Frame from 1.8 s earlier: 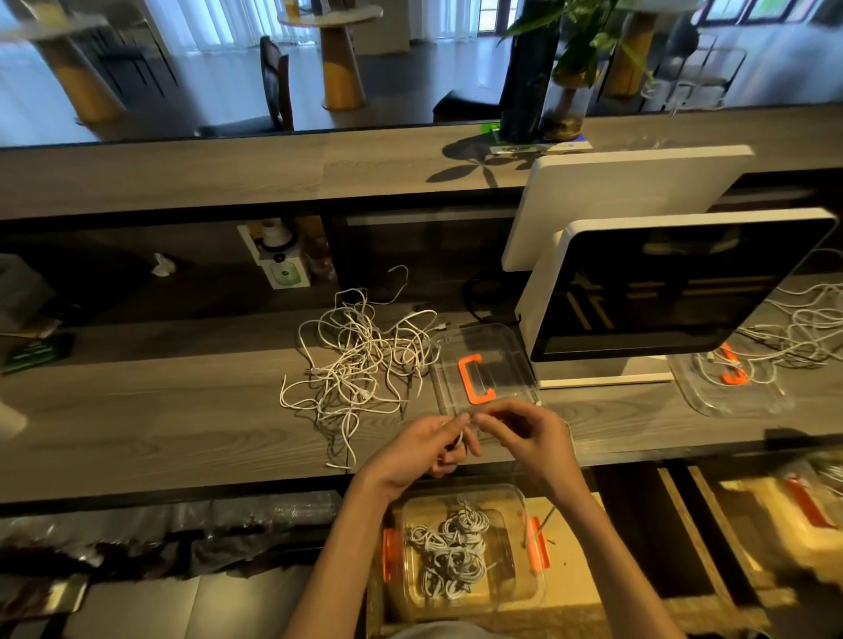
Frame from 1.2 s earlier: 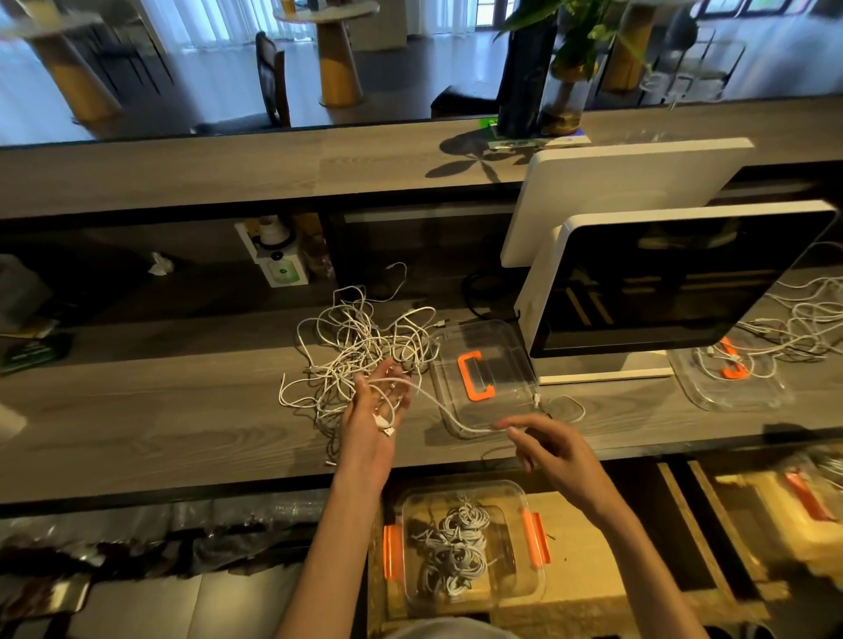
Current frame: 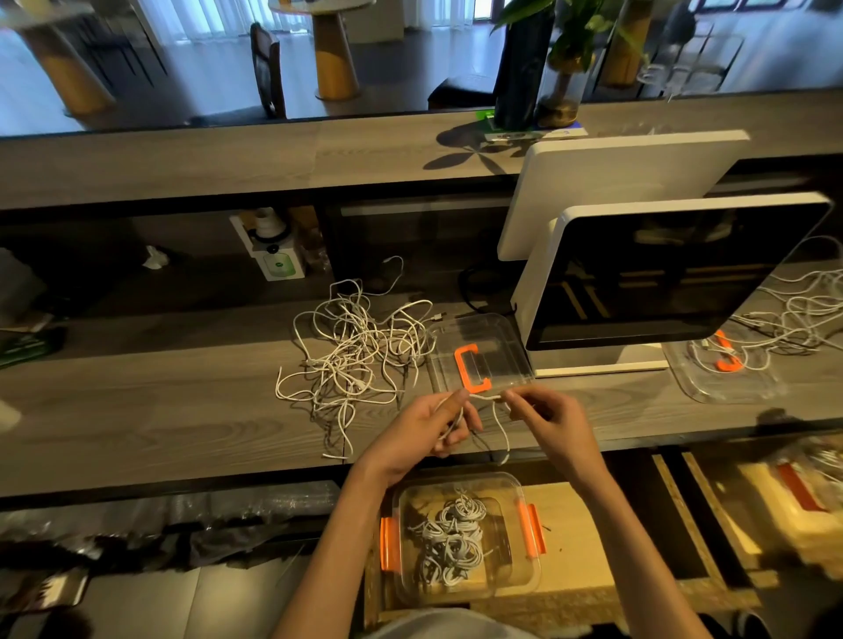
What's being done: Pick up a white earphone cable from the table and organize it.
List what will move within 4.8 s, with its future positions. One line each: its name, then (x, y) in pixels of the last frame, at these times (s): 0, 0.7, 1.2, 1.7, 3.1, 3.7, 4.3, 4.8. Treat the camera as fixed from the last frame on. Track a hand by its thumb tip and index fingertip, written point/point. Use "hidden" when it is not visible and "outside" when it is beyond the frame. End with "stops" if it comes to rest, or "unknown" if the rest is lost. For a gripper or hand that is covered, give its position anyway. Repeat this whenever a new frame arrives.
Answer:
white earphone cable: (482, 403) (463, 373) (439, 402) (461, 411) (421, 435) (453, 422) (437, 391) (416, 410)
left hand: (467, 390)/(479, 425) (418, 359)/(448, 353) (388, 345)/(413, 350) (444, 354)/(471, 398) (374, 363)/(400, 372) (457, 375)/(488, 430) (415, 373)/(438, 389) (376, 369)/(405, 377)
right hand: (505, 399)/(499, 397) (520, 380)/(509, 383) (484, 425)/(479, 423) (480, 407)/(468, 398) (468, 470)/(466, 467) (474, 399)/(467, 393) (512, 400)/(509, 422) (499, 425)/(488, 432)

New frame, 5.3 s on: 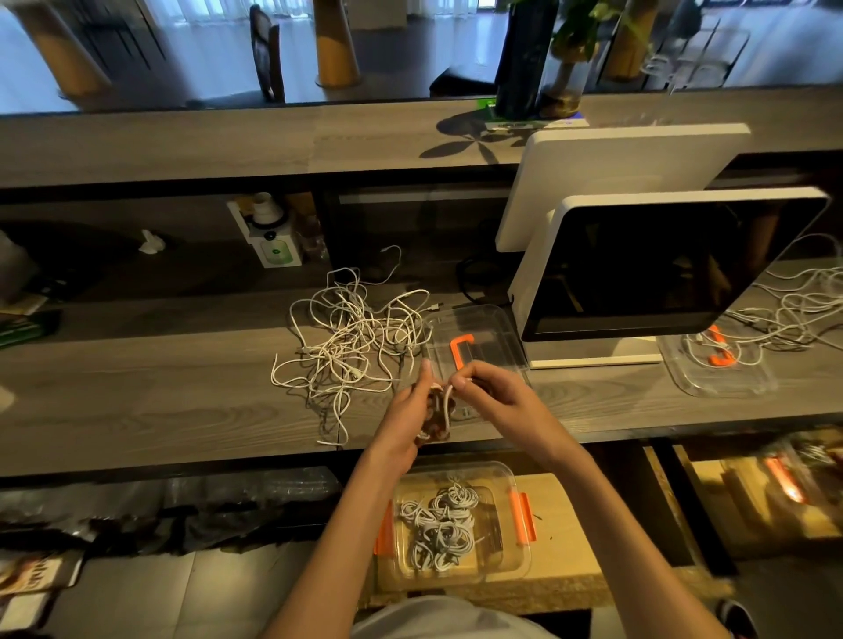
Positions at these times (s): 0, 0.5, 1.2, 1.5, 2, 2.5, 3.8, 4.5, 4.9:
white earphone cable: (439, 408) (446, 408) (426, 409) (427, 415) (422, 401) (442, 411) (426, 397) (426, 410) (430, 414)
left hand: (430, 361)/(459, 394) (446, 368)/(475, 413) (426, 383)/(451, 392) (437, 377)/(451, 394) (428, 381)/(440, 395) (417, 356)/(476, 395) (443, 384)/(445, 393) (419, 371)/(443, 390) (419, 378)/(458, 398)
right hand: (454, 384)/(447, 395) (464, 377)/(457, 376) (463, 422)/(470, 421) (475, 421)/(480, 419) (468, 433)/(473, 429) (442, 389)/(438, 383) (443, 401)/(449, 405) (437, 403)/(438, 398) (437, 406)/(437, 400)

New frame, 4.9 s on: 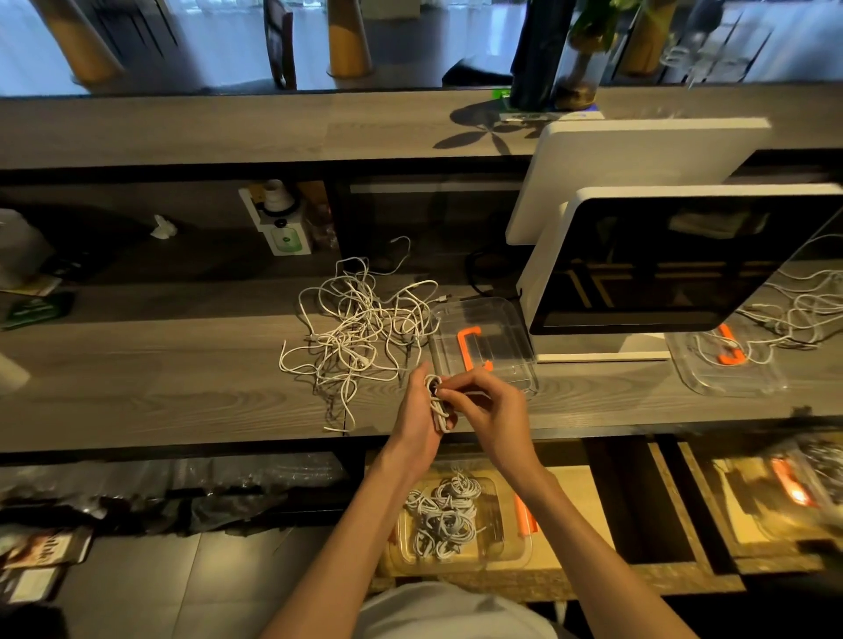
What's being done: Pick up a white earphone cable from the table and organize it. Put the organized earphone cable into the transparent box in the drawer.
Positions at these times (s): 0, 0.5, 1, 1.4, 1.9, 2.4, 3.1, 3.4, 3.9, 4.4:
white earphone cable: (437, 402) (443, 426) (428, 450) (433, 437) (433, 433) (435, 446) (441, 509) (441, 496) hidden hidden
white earphone cable: hidden hidden hidden hidden hidden hidden hidden hidden (369, 363) (325, 310)
left hand: (427, 366)/(465, 387) (423, 357)/(468, 390) (409, 383)/(449, 425) (407, 414)/(433, 432) (416, 413)/(439, 429) (424, 419)/(443, 436) (436, 496)/(437, 495) (431, 490)/(432, 485) (342, 406)/(351, 411) (319, 330)/(307, 305)
right hand: (445, 394)/(444, 388) (450, 416)/(437, 397) (437, 443)/(420, 419) (432, 440)/(428, 427) (441, 425)/(438, 424) (444, 441)/(444, 428) (453, 507)/(445, 517) (447, 488)/(445, 494) (361, 366)/(368, 356) (331, 309)/(332, 305)

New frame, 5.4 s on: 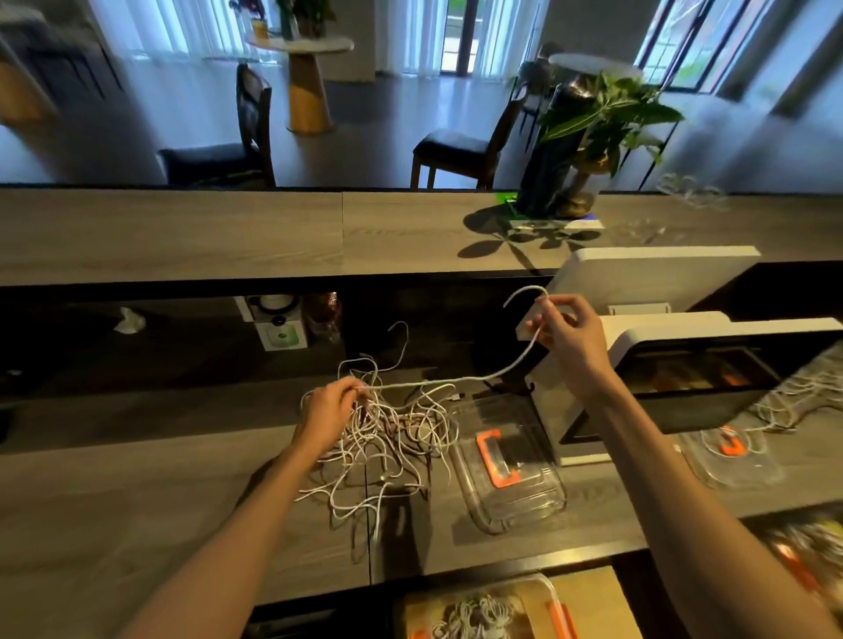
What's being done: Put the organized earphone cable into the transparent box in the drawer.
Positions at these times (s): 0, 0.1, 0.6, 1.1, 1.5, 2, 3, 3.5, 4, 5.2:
white earphone cable: (485, 377) (466, 391) (449, 336) (443, 360) (468, 319) (444, 268) (503, 295) (507, 351) (514, 436) (548, 454)
tangled pile of white cables: (382, 437) (378, 436) (383, 420) (382, 443) (371, 446) (376, 429) (374, 437) (366, 444) stops
left hand: (354, 392)/(369, 397) (355, 370)/(365, 369) (423, 330)/(428, 327) (431, 363)/(434, 362) (372, 383)/(373, 403) (369, 285)/(379, 298) (373, 380)/(369, 401) (432, 384)/(415, 337) (423, 435)/(435, 448) (450, 417)/(476, 399)
right hand: (545, 302)/(540, 303) (526, 313)/(518, 313) (437, 305)/(437, 334) (436, 364)/(445, 369) (524, 300)/(519, 296) (508, 316)/(507, 293) (545, 298)/(527, 300) (528, 341)/(515, 350) (563, 478)/(546, 457) (565, 477)/(564, 468)

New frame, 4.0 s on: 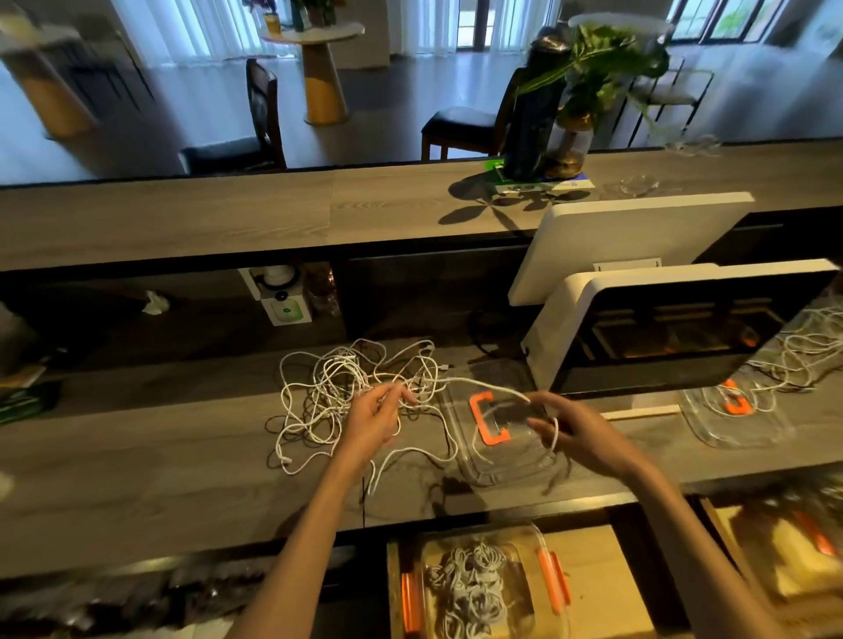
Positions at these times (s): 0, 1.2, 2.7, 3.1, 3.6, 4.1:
white earphone cable: (485, 387) (504, 396) (496, 409) (490, 464) (514, 438) (516, 439)
left hand: (399, 388)/(411, 401) (409, 363)/(436, 348) (445, 384)/(472, 377) (424, 389)/(453, 390) (507, 401)/(536, 453) (538, 442)/(546, 468)
right hand: (531, 425)/(515, 406) (521, 418)/(521, 410) (531, 436)/(524, 430) (515, 474)/(511, 472) (529, 434)/(528, 416) (541, 430)/(541, 418)

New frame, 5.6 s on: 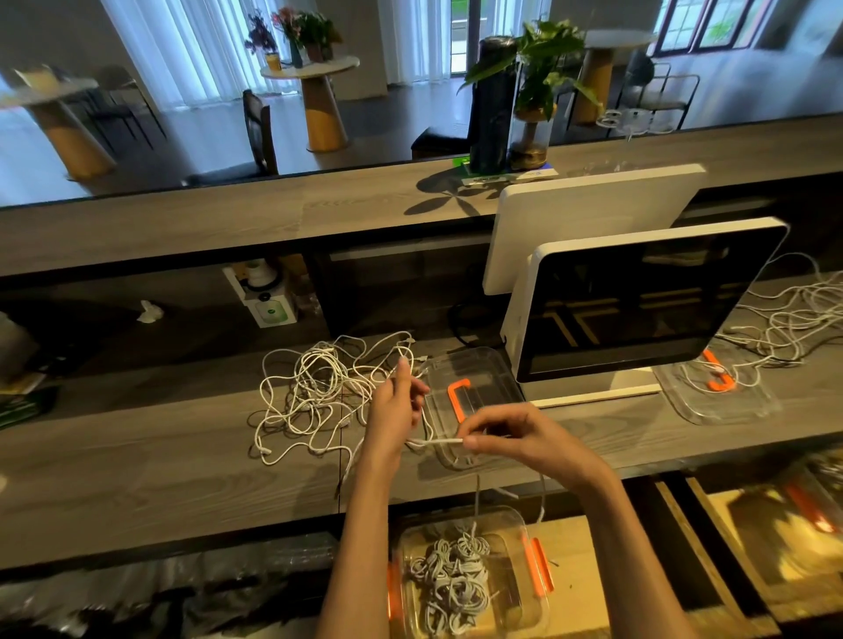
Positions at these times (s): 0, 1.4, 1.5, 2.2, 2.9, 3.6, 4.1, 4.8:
white earphone cable: (437, 441) (417, 454) (415, 462) (460, 403) (411, 411) (453, 423) (483, 438) (438, 415)
left hand: (403, 359)/(428, 394) (352, 364)/(381, 377) (374, 365)/(398, 383) (465, 384)/(484, 420) (352, 364)/(387, 369) (436, 366)/(487, 426) (508, 402)/(510, 466) (419, 398)/(435, 391)
right hand: (468, 441)/(455, 437) (455, 465)/(448, 468) (454, 462)/(440, 464) (485, 394)/(480, 399) (465, 443)/(469, 446) (482, 386)/(471, 380) (487, 376)/(491, 375) (471, 417)/(468, 424)

